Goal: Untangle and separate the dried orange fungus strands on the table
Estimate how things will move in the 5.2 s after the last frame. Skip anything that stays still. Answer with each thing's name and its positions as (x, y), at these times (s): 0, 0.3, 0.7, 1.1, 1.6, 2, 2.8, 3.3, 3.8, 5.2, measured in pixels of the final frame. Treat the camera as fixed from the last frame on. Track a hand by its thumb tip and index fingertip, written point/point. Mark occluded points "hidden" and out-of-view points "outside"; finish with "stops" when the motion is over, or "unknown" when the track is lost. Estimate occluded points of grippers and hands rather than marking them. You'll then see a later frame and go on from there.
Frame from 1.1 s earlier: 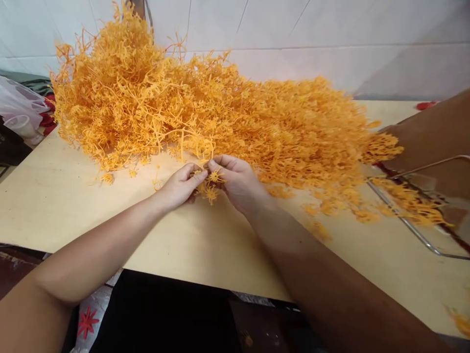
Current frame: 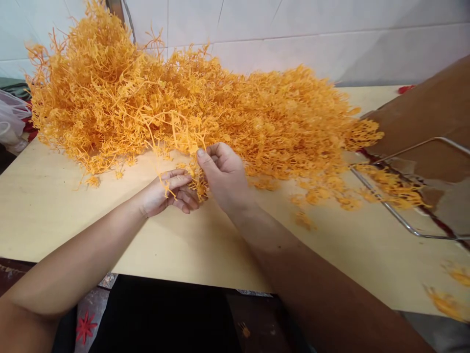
orange branching strand: (188, 152) (185, 154) (185, 156) (186, 153) (183, 150) (189, 148) (191, 179) (182, 189) (198, 174) (214, 185)
left hand: (197, 176)/(196, 184) (200, 171)/(197, 184) (204, 180)/(200, 184) (203, 189)/(205, 192) (200, 173)/(200, 184) (206, 201)/(195, 210) (170, 170)/(168, 178) (159, 160)/(154, 166) (168, 173)/(165, 181) (257, 86)/(275, 83)
right hand: (195, 148)/(208, 163) (193, 154)/(203, 167) (199, 145)/(211, 164) (212, 136)/(221, 158) (204, 146)/(211, 161) (201, 149)/(215, 162) (192, 161)/(201, 169) (178, 168)/(194, 189) (218, 141)/(228, 171) (190, 170)/(203, 170)

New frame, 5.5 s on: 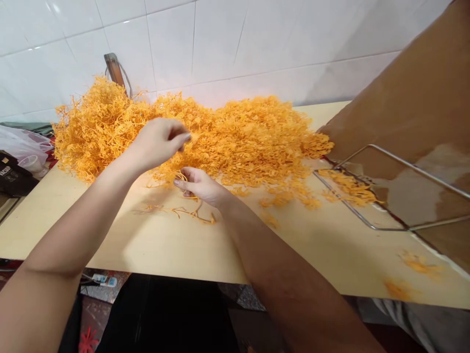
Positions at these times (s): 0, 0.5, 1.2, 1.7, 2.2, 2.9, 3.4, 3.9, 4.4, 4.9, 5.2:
orange branching strand: (184, 188) (172, 190) (173, 185) (163, 180) (151, 197) (158, 244) (153, 198) (145, 206) (148, 205) (154, 205) (161, 198)
small bunch of orange florets: hidden hidden hidden (117, 179) (88, 152) hidden hidden hidden hidden hidden hidden
left hand: (187, 139)/(187, 145) (172, 177)/(169, 182) (162, 176)/(155, 179) (127, 173)/(119, 171) (104, 138)/(95, 146) (238, 114)/(239, 113) (154, 162)/(150, 168) (160, 190)/(161, 189) (152, 186)/(155, 183) (158, 183)/(160, 181) (156, 181)/(156, 174)
right hand: (170, 185)/(179, 181) (165, 176)/(174, 186) (176, 163)/(184, 182) (177, 176)/(188, 196) (146, 219)/(161, 225) (143, 223)/(152, 230) (141, 222)/(147, 225) (139, 227)/(150, 230) (145, 225)/(156, 231) (151, 218)/(155, 219) (153, 212)/(162, 189)

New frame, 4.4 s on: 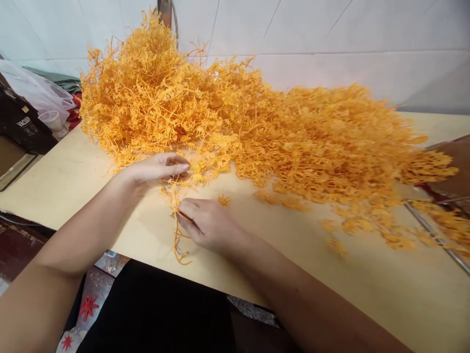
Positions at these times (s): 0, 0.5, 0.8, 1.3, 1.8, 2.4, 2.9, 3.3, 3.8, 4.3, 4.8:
orange branching strand: (180, 192) (187, 193) (199, 188) (209, 197) (211, 204) (207, 199) (209, 202) (212, 202) (207, 205) (206, 209) (213, 210)
left hand: (190, 171)/(190, 167) (195, 168)/(199, 166) (195, 166)/(196, 157) (211, 178)/(212, 157) (205, 173)/(212, 171) (205, 174)/(202, 178) (203, 183)/(205, 185) (212, 184)/(212, 180) (214, 177)/(206, 178) (208, 192)/(217, 191) (214, 186)/(218, 185)
right hand: (175, 215)/(184, 224) (182, 209)/(185, 211) (192, 204)/(201, 177) (201, 179)/(206, 180) (204, 175)/(203, 184) (211, 168)/(209, 184) (205, 169)/(209, 181) (211, 169)/(215, 177) (205, 172)/(218, 184) (204, 172)/(211, 187) (209, 174)/(213, 181)

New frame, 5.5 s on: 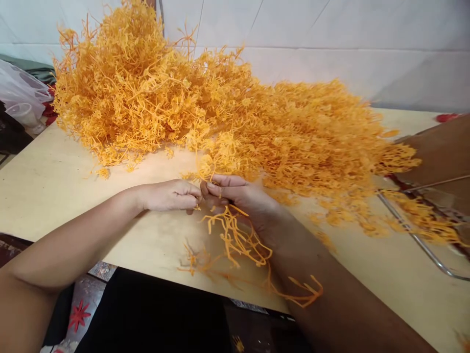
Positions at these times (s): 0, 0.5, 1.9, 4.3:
orange branching strand: (229, 224) (231, 223) (230, 239) (206, 248)
left hand: (195, 203)/(191, 211) (181, 167)/(187, 167) (205, 214)/(198, 222) unknown
right hand: (204, 186)/(211, 194) (215, 176)/(213, 190) (201, 187)/(207, 190) (190, 207)/(190, 195)

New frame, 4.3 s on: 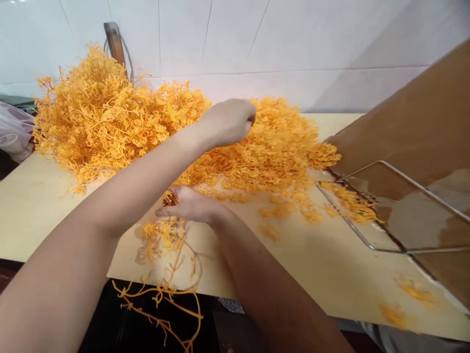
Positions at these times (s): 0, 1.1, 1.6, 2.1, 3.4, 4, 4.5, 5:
orange branching strand: (170, 250) (169, 227) (164, 230) (163, 224) (160, 231) (178, 220) (170, 226) (172, 224)
right hand: (154, 215)/(158, 204) (156, 197)/(169, 199) (159, 194)/(169, 206) (164, 179)/(170, 194) (157, 185)/(168, 203) (180, 170)/(187, 178) (159, 195)/(167, 194) (157, 190)/(170, 186)

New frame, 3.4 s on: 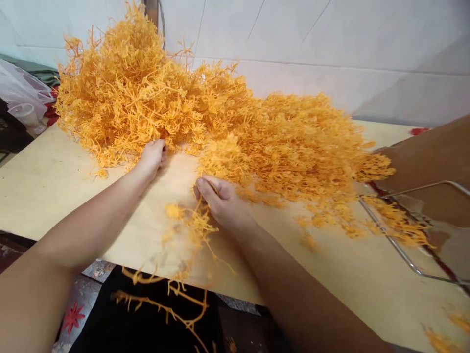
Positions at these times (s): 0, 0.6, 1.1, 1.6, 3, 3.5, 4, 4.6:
orange branching strand: (195, 227) (207, 216) (203, 223) (204, 220) (201, 221) (211, 214) (206, 218) (206, 219)
left hand: (169, 147)/(166, 151) (193, 168)/(199, 174) (206, 173)/(200, 174) (208, 176)/(202, 173) (204, 168)/(200, 167) (210, 164)/(204, 171) (215, 168)/(211, 178) (211, 167)/(210, 175)
right hand: (196, 177)/(203, 197) (216, 162)/(222, 172) (196, 188)/(200, 187) (194, 182)/(203, 179) (201, 179)/(207, 188) (205, 177)/(216, 187) (208, 172)/(209, 176) (211, 165)/(208, 171)

